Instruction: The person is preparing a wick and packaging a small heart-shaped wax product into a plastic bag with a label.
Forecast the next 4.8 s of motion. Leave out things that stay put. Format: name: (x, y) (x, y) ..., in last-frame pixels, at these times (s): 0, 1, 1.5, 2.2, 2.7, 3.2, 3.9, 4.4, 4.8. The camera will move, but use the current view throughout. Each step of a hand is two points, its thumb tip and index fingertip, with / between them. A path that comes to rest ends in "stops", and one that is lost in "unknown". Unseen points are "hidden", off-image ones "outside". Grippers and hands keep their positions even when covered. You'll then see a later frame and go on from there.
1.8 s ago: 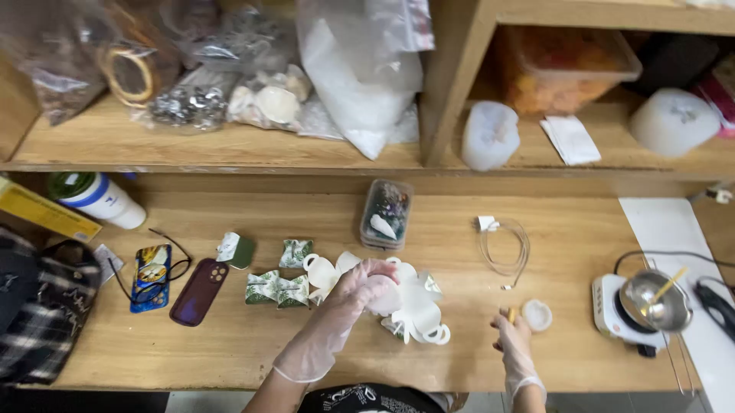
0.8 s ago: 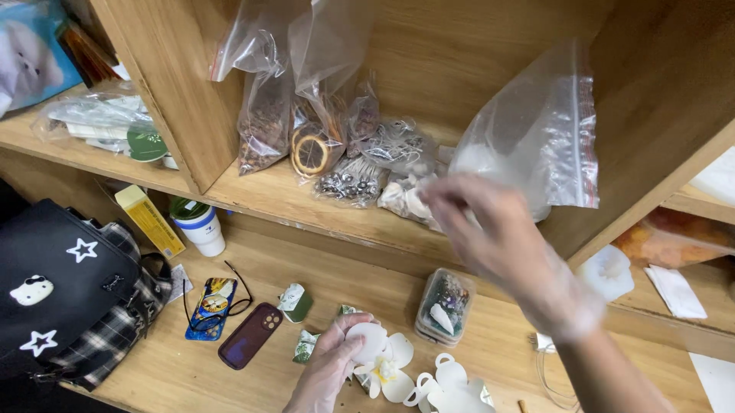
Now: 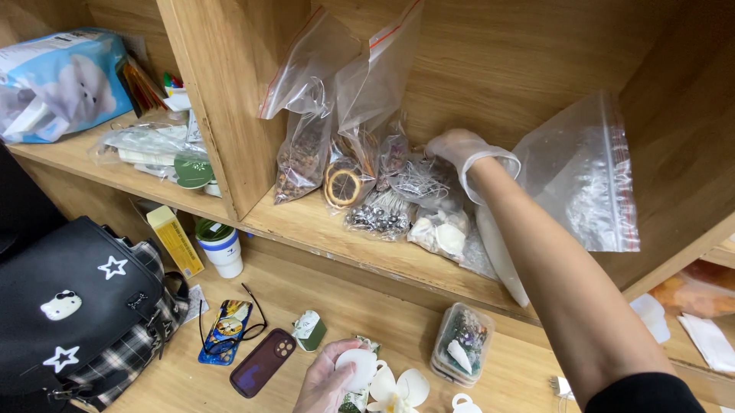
white heart-shaped wax piece: (356, 368) (379, 380) (406, 352) (452, 405) outside outside outside outside outside
candle wick with metal tab: hidden (460, 181) (470, 294) outside outside outside outside outside outside
left hand: (352, 367)/(357, 345) (376, 381)/(385, 354) (403, 356)/(411, 321) outside/(461, 383) outside/(469, 386) outside/(483, 407) outside/(491, 412) outside outside/(487, 403)
right hand: (431, 153)/(436, 155) (478, 194)/(477, 193) (473, 310)/(477, 312) outside outside outside outside outside outside

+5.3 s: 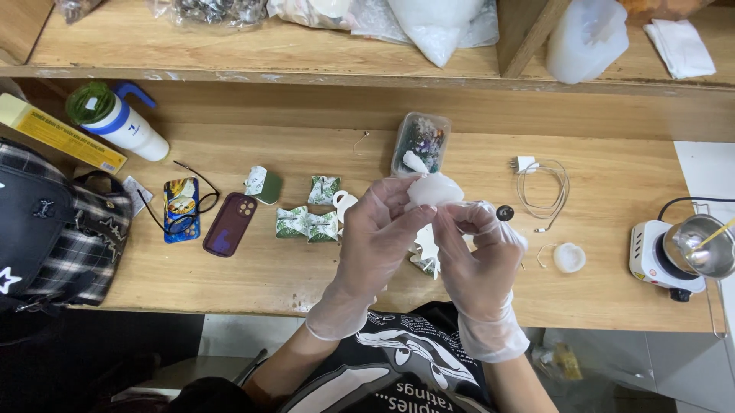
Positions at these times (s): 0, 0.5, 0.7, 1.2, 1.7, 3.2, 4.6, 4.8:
white heart-shaped wax piece: (435, 193) (428, 185) (424, 185) (437, 196) (438, 197) (439, 200) (460, 213) (445, 220)
candle wick with metal tab: (485, 227) (462, 221) (461, 203) (479, 200) (475, 203) (484, 203) (481, 217) (470, 222)
left hand: (427, 211)/(423, 180) (421, 206)/(415, 176) (417, 206)/(408, 177) (439, 223)/(423, 186) (438, 222)/(423, 189) (409, 203)/(422, 188) (414, 217)/(419, 211) (428, 223)/(429, 217)
right hand: (437, 213)/(441, 215) (432, 206)/(439, 204) (433, 211)/(436, 210) (445, 213)/(447, 213) (439, 214)/(445, 214) (456, 209)/(459, 203) (437, 244)/(492, 162) (430, 255)/(491, 160)

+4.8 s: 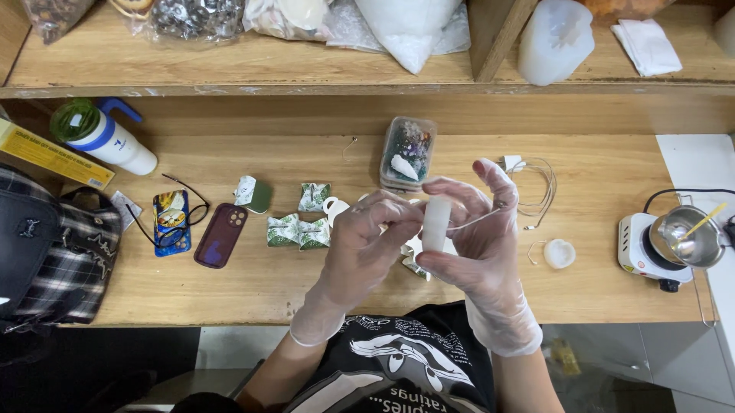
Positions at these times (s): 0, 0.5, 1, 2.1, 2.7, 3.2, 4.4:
white heart-shaped wax piece: (435, 225) (453, 215) (438, 225) (443, 223) (438, 223) (439, 230) (459, 212)
candle wick with metal tab: (459, 226) (435, 219) (461, 229) (456, 221) hidden hidden (425, 209)
left hand: (419, 229)/(419, 223) (396, 223)/(393, 234) (416, 234)/(415, 230) (435, 241)/(447, 221) (430, 239)/(440, 225) (435, 244)/(444, 227) (399, 209)/(410, 218)
right hand: (421, 261)/(478, 163) (450, 248)/(491, 166) (424, 259)/(456, 190) (440, 262)/(460, 227) (431, 259)/(453, 228) (432, 268)/(451, 242) (474, 212)/(464, 199)

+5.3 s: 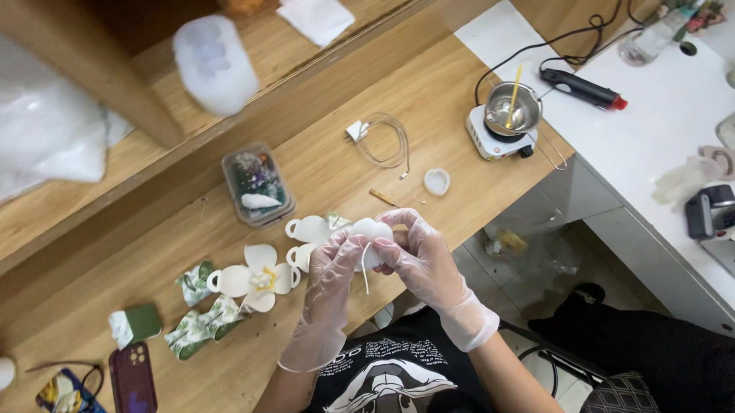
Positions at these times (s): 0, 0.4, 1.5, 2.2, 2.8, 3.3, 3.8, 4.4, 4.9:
white heart-shaped wax piece: (370, 242) (420, 195) (503, 97) (494, 107) (509, 124) hidden hidden hidden hidden
candle wick with metal tab: (364, 267) (436, 210) (519, 113) hidden hidden hidden hidden hidden hidden
long gold spoon: (513, 98) (513, 98) (537, 104) (543, 110) (565, 113) (553, 121) (546, 128) (544, 129) (547, 122)
left hand: (360, 237)/(374, 235) (416, 192)/(417, 189) (509, 105)/(499, 98) (503, 116)/(487, 114) (498, 124)/(498, 120) (493, 130)/(494, 128) stops
right hand: (379, 242)/(378, 225) (515, 169)/(514, 165) (548, 98)/(543, 102) (570, 120)/(563, 121) (577, 123)/(580, 121) (561, 128)/(563, 128) (554, 132)/(554, 132) (553, 130)/(550, 134) (556, 123)/(556, 126)

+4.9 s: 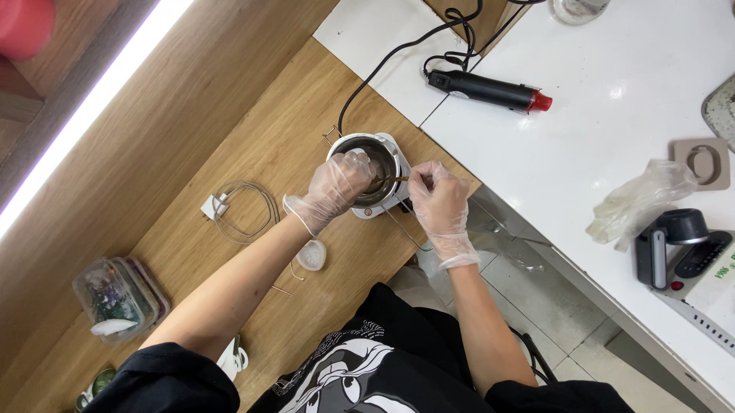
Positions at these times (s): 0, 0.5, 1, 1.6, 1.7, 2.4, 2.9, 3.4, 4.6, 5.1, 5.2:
white heart-shaped wax piece: hidden hidden hidden hidden hidden hidden hidden hidden (345, 162) (329, 176) (327, 180)
candle wick with metal tab: hidden hidden hidden hidden hidden hidden hidden hidden (362, 179) (353, 191) (355, 189)
long gold spoon: (397, 179) (394, 178) (394, 176) (386, 174) (386, 173) (389, 176) (394, 173) (390, 172) (402, 168) (390, 177) (380, 181)
left hand: (353, 178)/(358, 169) (355, 179)/(360, 170) (352, 180)/(361, 170) (352, 179)/(359, 169) (349, 179)/(356, 170) (348, 176)/(354, 169) (348, 178)/(354, 170) (348, 180)/(357, 169) (343, 179)/(338, 169) (335, 189)/(318, 186) (331, 191)/(318, 185)
right hand: (413, 174)/(415, 176) (403, 174)/(409, 178) (406, 169)/(410, 174) (386, 171)/(392, 171) (388, 173)/(391, 167) (401, 168)/(402, 166) (407, 166)/(408, 165) (398, 168)/(399, 166) (419, 165)/(418, 160) (412, 174)/(412, 166) (410, 176)/(416, 162)

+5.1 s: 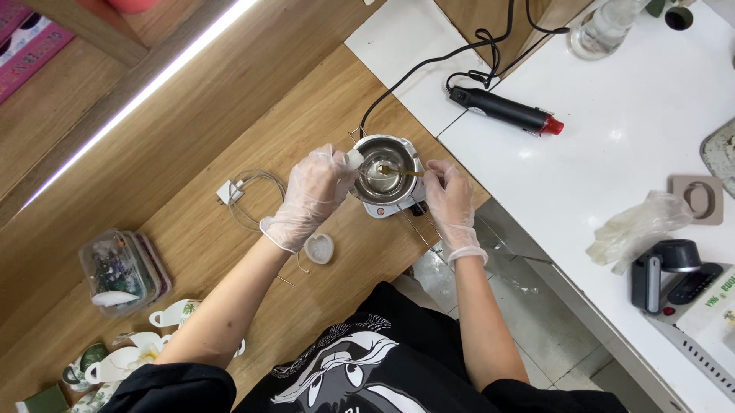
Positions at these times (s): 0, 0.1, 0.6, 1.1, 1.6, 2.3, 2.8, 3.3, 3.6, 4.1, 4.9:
white heart-shaped wax piece: (353, 161) (350, 164) (342, 176) (260, 283) (173, 395) outside outside outside outside outside outside
candle wick with metal tab: (373, 178) (376, 176) (367, 186) (243, 260) (157, 377) (113, 400) outside outside outside outside hidden
long gold spoon: (409, 172) (398, 175) (378, 170) stops
wooden-handled awl: (283, 279) (283, 279) (283, 279) (283, 279) (241, 309) (157, 369) outside outside outside outside outside
left hand: (356, 174)/(341, 169) (352, 175)/(341, 167) (349, 184)/(335, 184) (242, 291)/(255, 290) (157, 410)/(171, 400) outside/(118, 405) outside outside outside outside outside
right hand: (431, 172)/(431, 165) (428, 173)/(435, 162) (465, 185)/(471, 174) (318, 244)/(320, 239) (262, 259)/(253, 242) (140, 384)/(143, 372) outside outside outside outside outside

